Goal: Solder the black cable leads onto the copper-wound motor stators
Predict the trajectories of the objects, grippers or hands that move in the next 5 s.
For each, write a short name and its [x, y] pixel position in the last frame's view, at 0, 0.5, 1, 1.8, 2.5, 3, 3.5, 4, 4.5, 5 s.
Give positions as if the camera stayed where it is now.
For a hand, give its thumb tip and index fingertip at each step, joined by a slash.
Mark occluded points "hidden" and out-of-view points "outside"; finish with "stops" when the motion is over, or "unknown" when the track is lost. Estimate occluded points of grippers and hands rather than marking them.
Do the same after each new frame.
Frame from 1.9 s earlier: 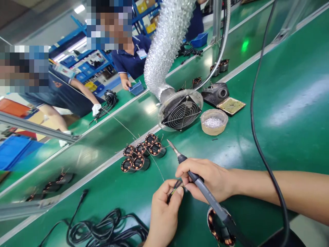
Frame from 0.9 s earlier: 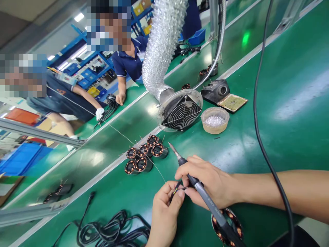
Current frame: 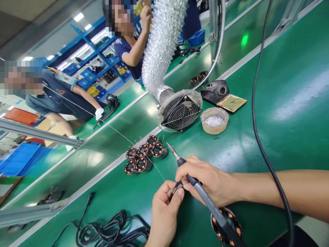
grey soldering iron: [198, 187] [199, 184] [197, 187] [197, 187] [200, 197] [210, 211] [140, 147] [139, 139] [137, 131] [197, 163]
thin silver solder wire: [156, 168] [154, 170] [158, 174] [157, 175] [159, 185] [75, 233] hidden hidden hidden hidden
black power cable: [113, 230] [98, 238] [79, 245] outside outside outside outside [53, 150] [54, 166] [54, 166]
copper-wound motor stator: hidden hidden [186, 184] [186, 184] [192, 183] [196, 182] [141, 157] [128, 138] [118, 121] [118, 121]
copper-wound motor stator: hidden [137, 132] [137, 132] [137, 132] [137, 132] [137, 132] [137, 132] [137, 132] [127, 142] [127, 139]
left hand: [184, 187]/[181, 194] [176, 184]/[180, 190] [180, 188]/[188, 195] [177, 188]/[185, 199] [184, 203]/[195, 201] outside/[118, 218] [38, 218]/[32, 220] [105, 141]/[101, 138] [122, 140]/[120, 138] [118, 138]/[114, 138]
right hand: [189, 183]/[181, 183] [189, 181]/[178, 178] [187, 189]/[172, 181] [183, 191]/[171, 179] [186, 186]/[180, 192] [221, 208]/[190, 211] [140, 152]/[122, 148] [127, 118]/[127, 113] [135, 133]/[129, 131] [197, 173]/[199, 172]

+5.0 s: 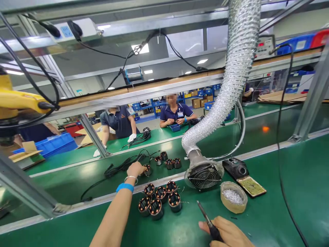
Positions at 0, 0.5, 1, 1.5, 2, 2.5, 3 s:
grey soldering iron: [214, 232] outside outside outside outside outside outside
thin silver solder wire: hidden hidden [167, 211] [171, 225] [177, 220] [170, 236] [169, 225]
copper-wound motor stator: [148, 170] [176, 234] [188, 232] stops
left hand: [146, 167]/[142, 165] outside [169, 244]/[173, 240] outside outside outside outside
right hand: [215, 242]/[214, 246] outside outside outside outside outside outside

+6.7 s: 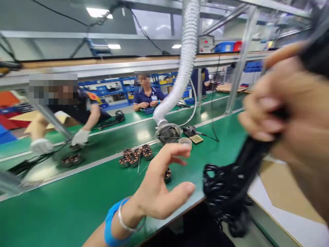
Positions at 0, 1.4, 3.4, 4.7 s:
right hand: [254, 64]/[253, 76] outside unknown

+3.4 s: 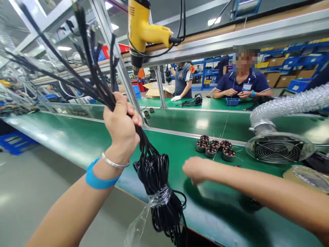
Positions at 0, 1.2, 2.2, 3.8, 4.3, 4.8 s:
bundle of black power cables: [155, 180] [166, 187] [167, 186] [147, 152] [192, 143] [192, 143]
clear plastic wrap: [158, 198] [161, 208] [140, 188] hidden [194, 159] [212, 174]
left hand: [120, 87]/[128, 101] [95, 98]/[125, 107] [154, 109]/[153, 123] [187, 178]/[189, 167] [184, 157]/[194, 165] [202, 166]/[205, 173]

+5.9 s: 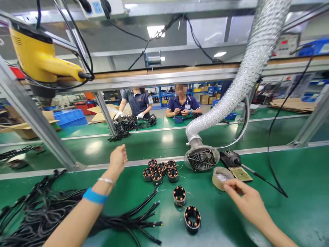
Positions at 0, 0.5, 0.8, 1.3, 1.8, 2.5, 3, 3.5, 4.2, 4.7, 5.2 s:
grey soldering iron: [246, 167] [246, 165] [267, 170] [272, 196] [213, 215] [206, 197] [223, 220] [214, 241] [206, 223] [207, 215] [206, 216]
thin silver solder wire: hidden hidden hidden [174, 164] [166, 160] [166, 146] [142, 192] [162, 210] [123, 179] [82, 201] [121, 190]
black power cable: hidden hidden hidden hidden hidden hidden hidden hidden [131, 216] [99, 241] [131, 237]
right hand: [225, 185]/[224, 187] [233, 158]/[235, 157] [254, 163]/[251, 164] [252, 177]/[254, 168] [198, 218]/[198, 205] [185, 192]/[192, 180] [206, 205]/[202, 207] [203, 235]/[199, 236] [196, 228]/[195, 214] [199, 226]/[196, 214] [198, 223]/[197, 212]

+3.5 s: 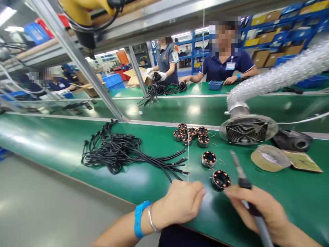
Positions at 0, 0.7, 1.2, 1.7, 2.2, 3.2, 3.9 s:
grey soldering iron: [253, 208] [237, 188] [238, 183] [236, 182] [242, 186] [262, 180] [244, 179]
thin silver solder wire: [188, 165] [155, 134] [128, 141] [153, 141] [174, 150] [209, 141] [200, 143]
copper-wound motor stator: [221, 180] [220, 181] [222, 181] [220, 181] [229, 182] hidden hidden
black power cable: hidden [162, 160] [142, 168] [162, 173] [185, 180] [219, 170] [215, 170]
left hand: [201, 192]/[199, 196] [164, 157]/[160, 160] [133, 165]/[138, 165] [151, 169]/[154, 171] [174, 175]/[177, 179] [224, 168]/[217, 180] [218, 166]/[210, 171]
right hand: [232, 195]/[228, 195] [221, 187]/[222, 178] [223, 186]/[223, 178] [223, 185]/[224, 176] [225, 185]/[225, 172] [230, 174]/[229, 169] [225, 178]/[224, 174]

